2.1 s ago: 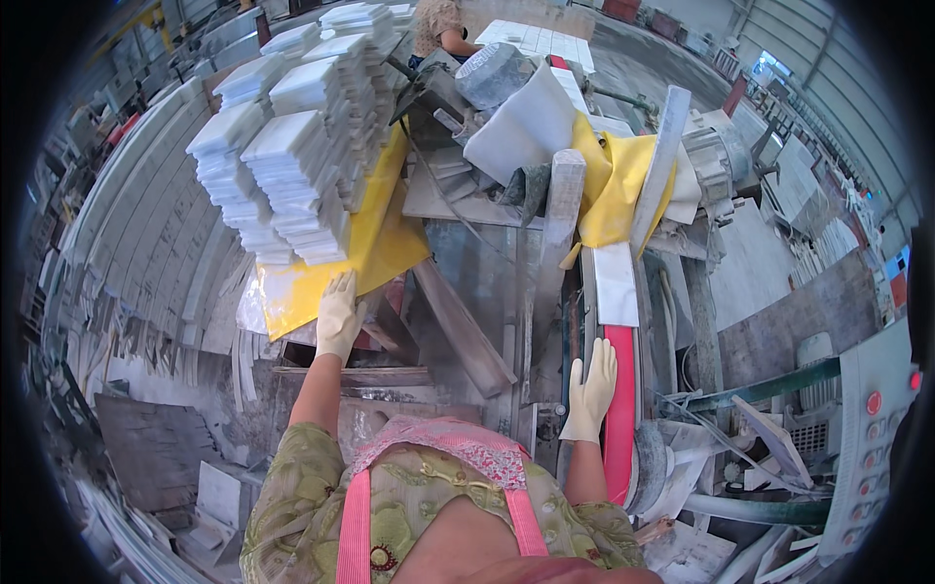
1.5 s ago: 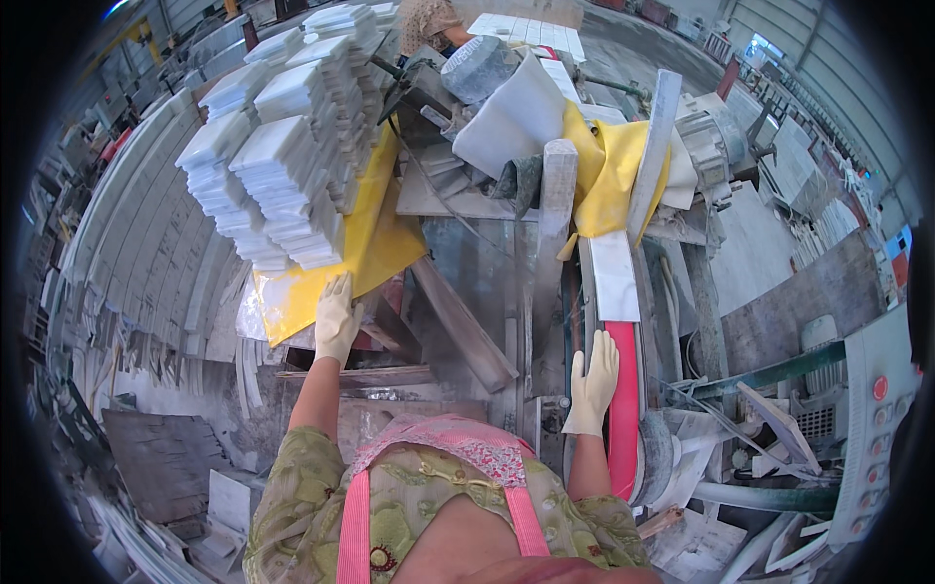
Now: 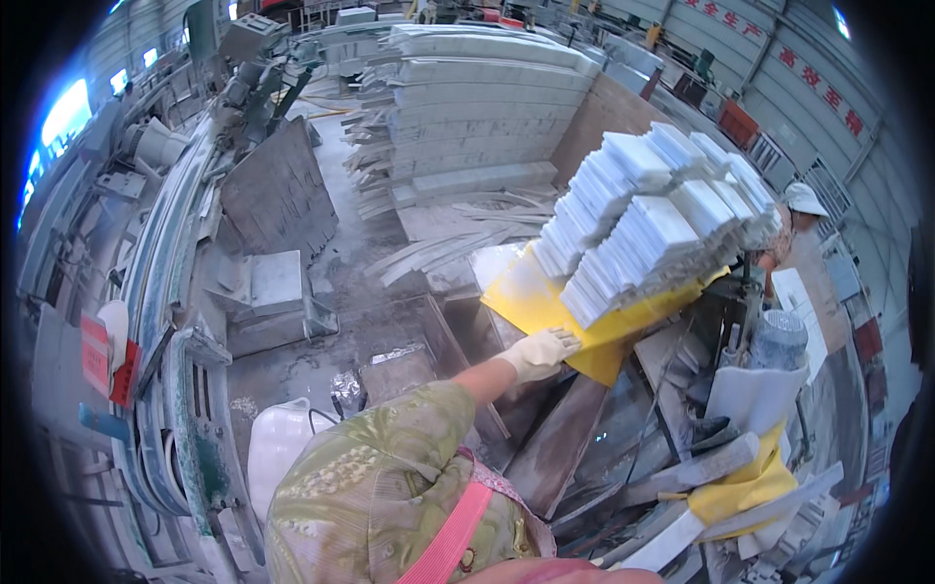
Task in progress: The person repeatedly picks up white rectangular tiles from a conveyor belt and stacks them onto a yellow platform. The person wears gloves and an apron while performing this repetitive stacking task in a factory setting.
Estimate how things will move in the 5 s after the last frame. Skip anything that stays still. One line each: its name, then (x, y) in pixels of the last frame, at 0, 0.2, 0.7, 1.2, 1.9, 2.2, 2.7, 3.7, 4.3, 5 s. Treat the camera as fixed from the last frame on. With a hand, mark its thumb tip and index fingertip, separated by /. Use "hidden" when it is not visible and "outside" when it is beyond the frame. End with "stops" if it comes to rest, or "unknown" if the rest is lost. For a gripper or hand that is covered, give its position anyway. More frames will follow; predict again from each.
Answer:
left hand: (558, 364)/(579, 341) (555, 365)/(577, 343) (556, 368)/(578, 346) (566, 362)/(579, 349) (548, 375)/(563, 357) (549, 355)/(573, 337) (546, 348)/(571, 329) stops
right hand: (602, 553)/(618, 554) (597, 556)/(615, 556) (591, 559)/(612, 559) (608, 480)/(631, 467) (605, 545)/(623, 555) (606, 545)/(628, 557) (604, 546)/(623, 558) (596, 549)/(617, 562) (595, 552)/(617, 563) outside

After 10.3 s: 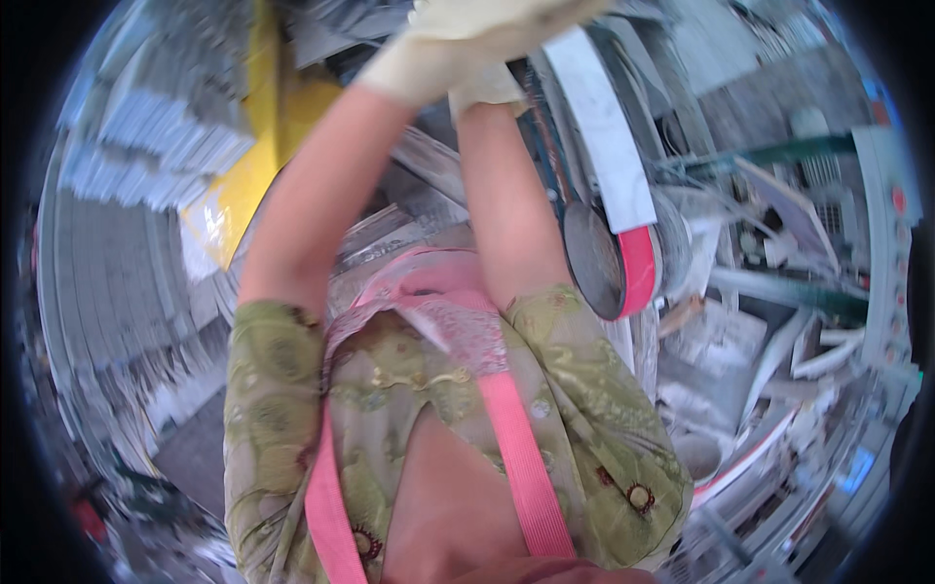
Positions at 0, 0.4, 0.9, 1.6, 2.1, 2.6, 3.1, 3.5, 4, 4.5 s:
white rectangular tile: (630, 207) (630, 207) (628, 197) (621, 162) (622, 163) (281, 133) (212, 212) stops
white rectangular tile: hidden hidden hidden hidden (594, 122) (594, 122) (594, 122) (594, 122) (612, 117) (589, 93)
left hand: outside (289, 136)/(274, 119) (283, 165)/(264, 142) unknown
right hand: (488, 35)/(476, 20) (615, 249)/(646, 201) (621, 230)/(639, 195) (602, 199)/(623, 155) (621, 176)/(638, 159) (291, 145)/(304, 147) (244, 229)/(240, 210) (595, 157)/(599, 116) (592, 135)/(607, 108) (566, 102)/(570, 80)

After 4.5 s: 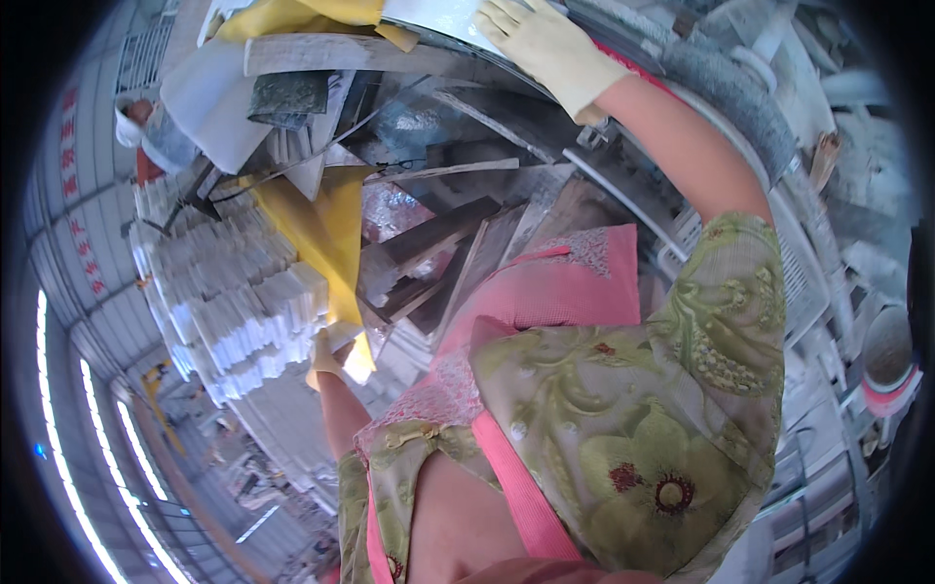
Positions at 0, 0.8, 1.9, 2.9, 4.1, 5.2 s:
white rectangular tile: (495, 23) (407, 100) (337, 335) stops
right hand: (502, 42)/(483, 19) (381, 95)/(404, 80) (348, 200)/(348, 192) (400, 45)/(412, 21) (405, 47)/(412, 22) (412, 49)/(417, 35)

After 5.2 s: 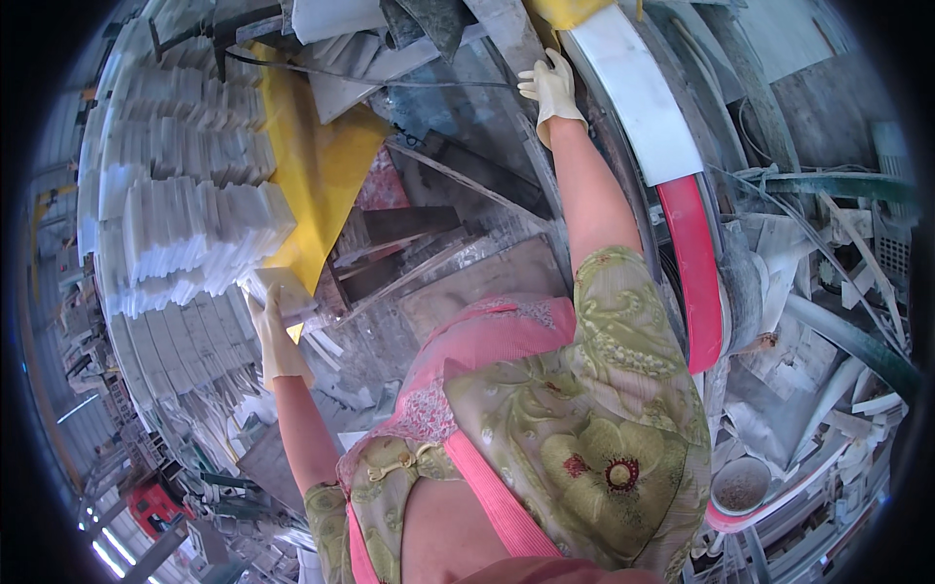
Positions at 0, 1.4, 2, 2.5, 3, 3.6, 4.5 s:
left hand: (273, 280)/(255, 276) (275, 282)/(261, 276) (274, 281)/(262, 273) (273, 277)/(258, 270) (273, 279)/(266, 268) (240, 273)/(247, 266) (221, 275)/(225, 270)
right hand: (537, 62)/(544, 50) (488, 31)/(471, 23) (481, 41)/(474, 39) (511, 92)/(501, 90) (560, 157)/(548, 149) (592, 251)/(582, 233) (600, 256)/(598, 238)

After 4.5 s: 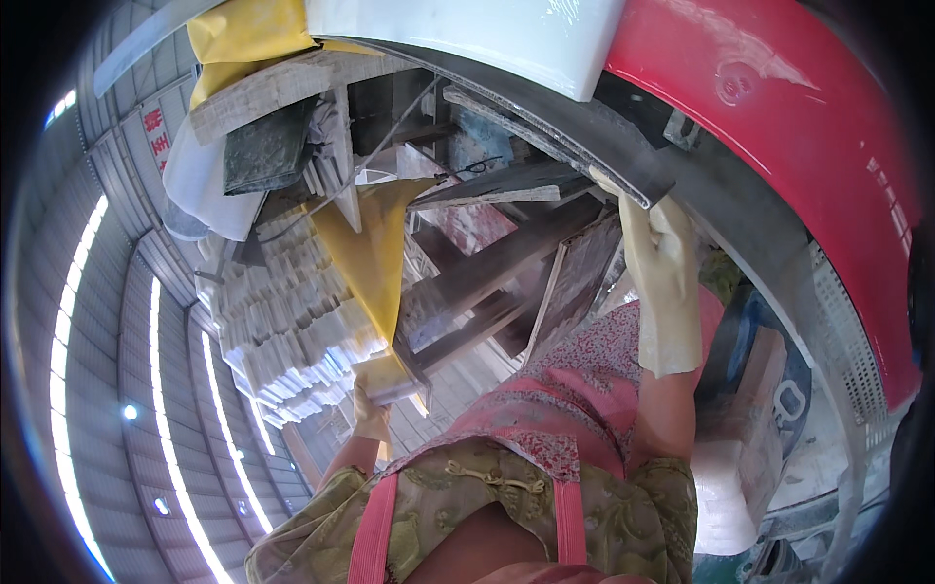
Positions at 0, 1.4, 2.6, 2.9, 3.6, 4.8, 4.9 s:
white rectangular tile: (544, 44) (544, 44) (544, 44) (544, 44) (544, 44) (798, 10) (795, 4)
left hand: (359, 372)/(370, 364) (359, 372)/(370, 365) (375, 360)/(386, 353) (382, 359)/(389, 353) (395, 346)/(394, 348) stops
right hand: (625, 187)/(613, 160) (632, 184)/(620, 159) (598, 176)/(589, 164) (607, 197)/(602, 188) (397, 96)/(412, 86) (807, 77)/outside (795, 59)/outside

